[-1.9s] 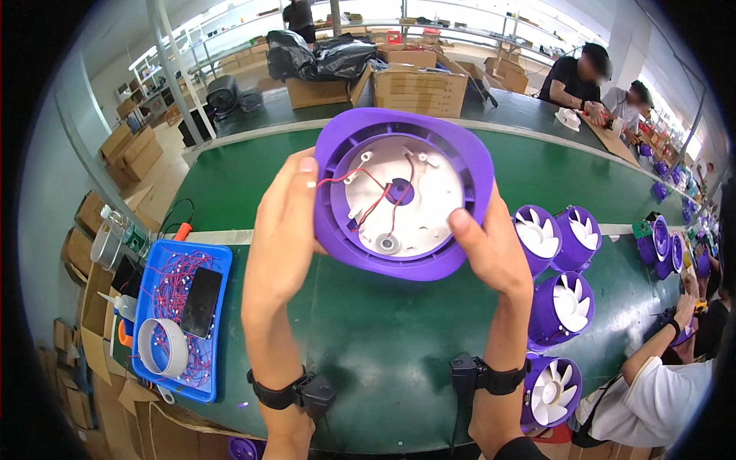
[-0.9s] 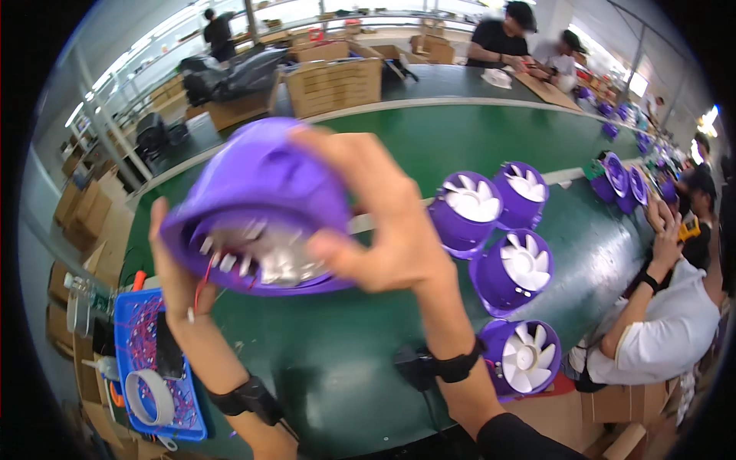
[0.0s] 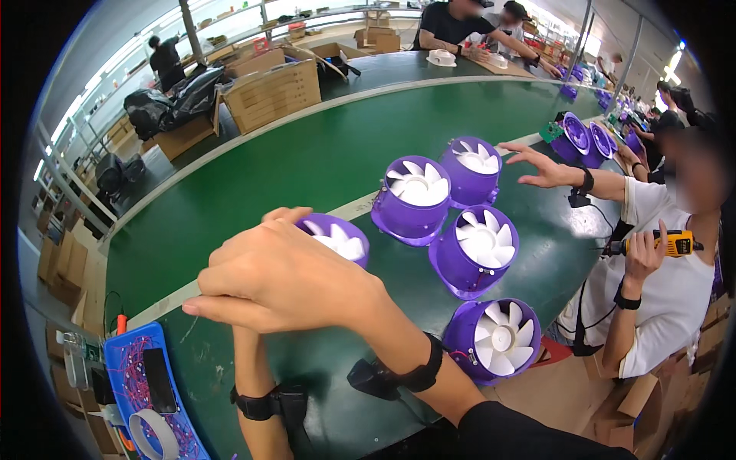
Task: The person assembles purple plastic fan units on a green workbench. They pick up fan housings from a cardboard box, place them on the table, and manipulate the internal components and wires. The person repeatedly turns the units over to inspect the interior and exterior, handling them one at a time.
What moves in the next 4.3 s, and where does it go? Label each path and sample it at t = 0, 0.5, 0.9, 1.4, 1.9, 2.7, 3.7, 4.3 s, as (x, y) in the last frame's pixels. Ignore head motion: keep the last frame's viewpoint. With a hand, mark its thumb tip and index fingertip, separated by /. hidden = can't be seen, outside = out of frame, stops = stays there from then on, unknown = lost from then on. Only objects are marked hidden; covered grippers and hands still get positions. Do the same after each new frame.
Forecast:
purple fan unit with white blades: (333, 244) (351, 266) (356, 269) (353, 270) (352, 270) (336, 290) (295, 306) (316, 290)
left hand: (321, 270)/(297, 219) (338, 277)/(314, 229) (351, 283)/(329, 232) (355, 288)/(336, 235) (355, 291)/(337, 236) (336, 301)/(313, 242) (298, 304)/(288, 246) (323, 277)/(302, 212)
right hand: (204, 311)/(242, 298) (223, 319)/(238, 308) (234, 335)/(225, 312) (234, 337)/(221, 308) (236, 336)/(219, 307) (261, 247)/(253, 235) (236, 222)/(231, 211) (490, 383)/(525, 317)

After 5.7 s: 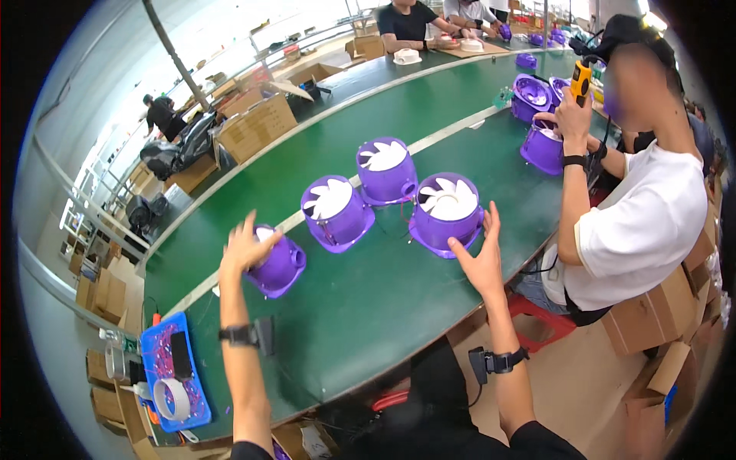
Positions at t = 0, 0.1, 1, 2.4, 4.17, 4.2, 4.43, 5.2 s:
purple fan unit with white blades: (274, 262) (272, 273) (382, 260) stops
purple fan unit with white blades: (446, 214) (442, 214) (431, 212) (418, 211) stops
purple fan unit with white blades: (336, 213) (336, 213) (354, 197) stops
left hand: (279, 237)/(252, 214) (272, 272)/(251, 232) (356, 201)/(332, 184) (321, 379)/(306, 369) (312, 436)/(303, 437) (313, 439)/(304, 441) (309, 447)/(303, 445) (303, 449)/(298, 446)
right hand: (452, 241)/(492, 205) (445, 244)/(481, 207) (429, 241)/(474, 212) (450, 258)/(466, 264) (475, 244)/(484, 242) (476, 243)/(484, 241) (472, 248)/(480, 245) (447, 279)/(455, 282)

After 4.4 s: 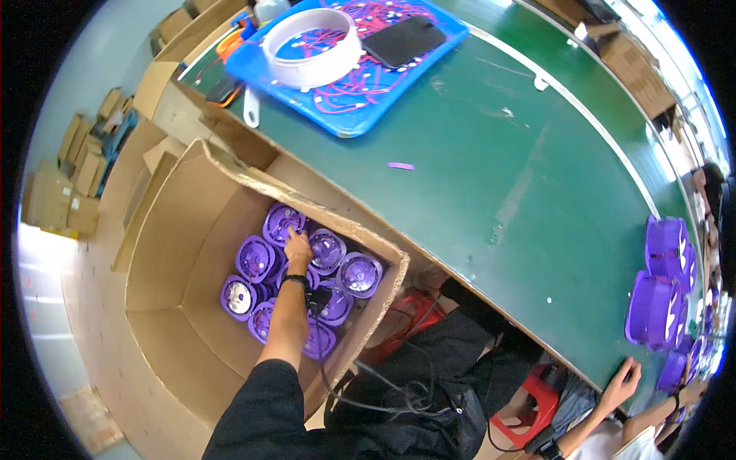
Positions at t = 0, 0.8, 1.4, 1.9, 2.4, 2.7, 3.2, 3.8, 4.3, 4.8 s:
purple fan unit with white blades: (284, 225) (281, 228) (273, 230) (279, 229) (282, 229) (284, 227) (285, 227) (235, 252) (271, 226) (620, 281)
left hand: (305, 245)/(302, 237) (296, 238)/(295, 230) (281, 236)/(274, 229) (285, 242)/(276, 233) (290, 235)/(282, 235) (297, 245)/(289, 239) (282, 229)/(288, 239) (222, 262)/(229, 253) (287, 223)/(319, 186) (592, 228)/(589, 188)
right hand: (631, 360)/(629, 363) (624, 360)/(622, 367) (624, 362)/(622, 368) (624, 370)/(625, 372) (631, 361)/(630, 363) (633, 363)/(631, 366) (635, 366)/(631, 371) (634, 362)/(631, 366) (611, 355)/(608, 353) (600, 340)/(653, 244)

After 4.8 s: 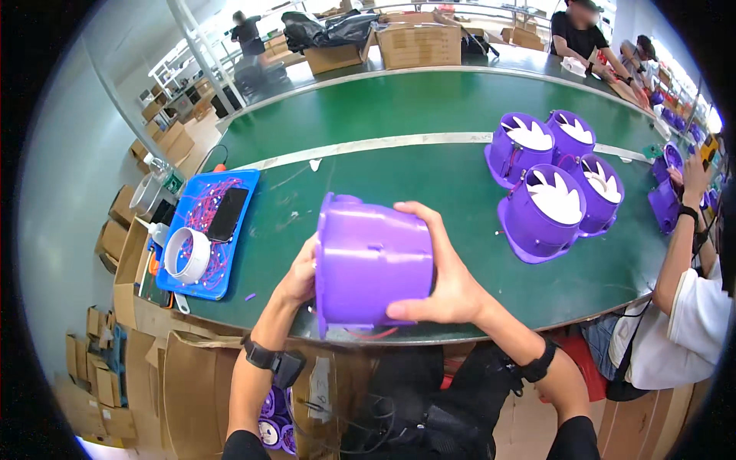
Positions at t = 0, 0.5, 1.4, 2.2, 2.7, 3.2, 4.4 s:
purple fan unit with white blades: (374, 266) (375, 214) (392, 206) (410, 202) (393, 190) (398, 189) (408, 188)
left hand: (340, 250)/(355, 214) (330, 157)/(357, 147) (381, 234)/(376, 165) (384, 215)/(369, 154) (386, 207)/(350, 148) (358, 194)/(366, 165) (390, 216)/(366, 158)
right hand: (388, 318)/(401, 204) (400, 247)/(375, 158) (410, 238)/(409, 168) (451, 164)/(425, 159) (408, 203)/(432, 149) (428, 192)/(431, 151) (469, 154)/(420, 161)

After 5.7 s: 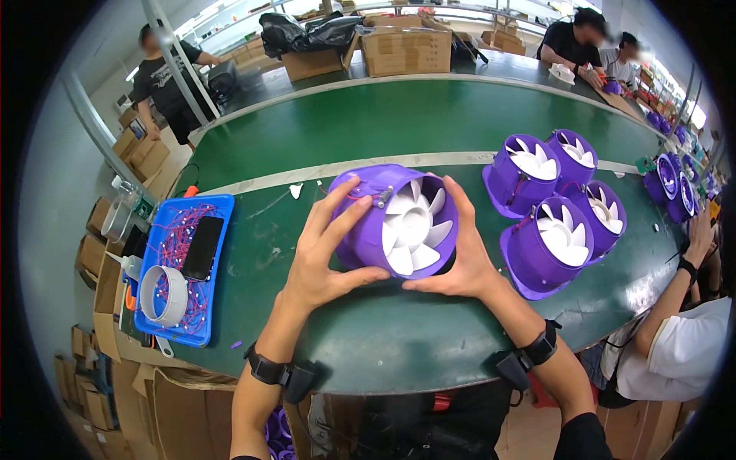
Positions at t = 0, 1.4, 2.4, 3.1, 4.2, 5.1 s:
left hand: (387, 275)/(368, 195) (346, 230)/(329, 187) (358, 236)/(335, 188) (387, 247)/(342, 186) (395, 249)/(341, 187) (380, 250)/(337, 187)
right hand: (408, 284)/(444, 179) (420, 243)/(430, 181) (419, 242)/(430, 176) (427, 228)/(439, 176) (423, 234)/(438, 178) (407, 250)/(440, 174)

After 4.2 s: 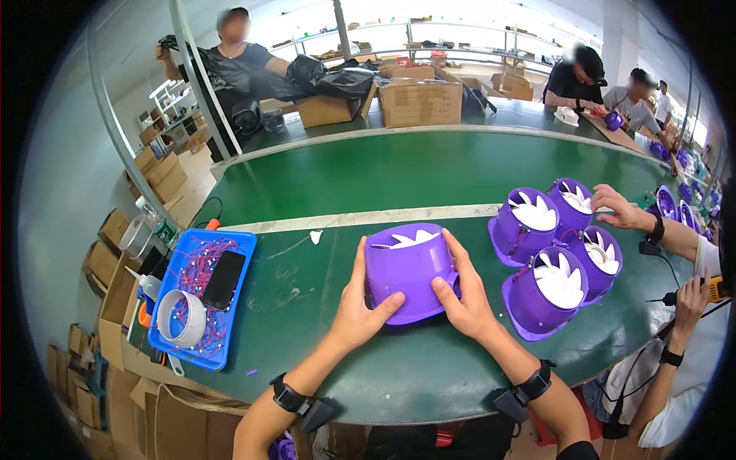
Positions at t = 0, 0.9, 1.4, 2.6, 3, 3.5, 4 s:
purple fan unit with white blades: (409, 273) (410, 273) (409, 277) (405, 275) (408, 275) (395, 270) (389, 268)
left hand: (406, 296)/(361, 238) (393, 296)/(357, 238) (385, 297)/(354, 239) (378, 294)/(349, 238) (389, 300)/(357, 239) (350, 267)/(367, 255) (334, 266)/(365, 255)
right hand: (432, 284)/(447, 233) (417, 297)/(448, 230) (428, 275)/(447, 226) (417, 296)/(435, 238) (457, 266)/(447, 236) (449, 260)/(444, 236) (462, 253)/(438, 246)

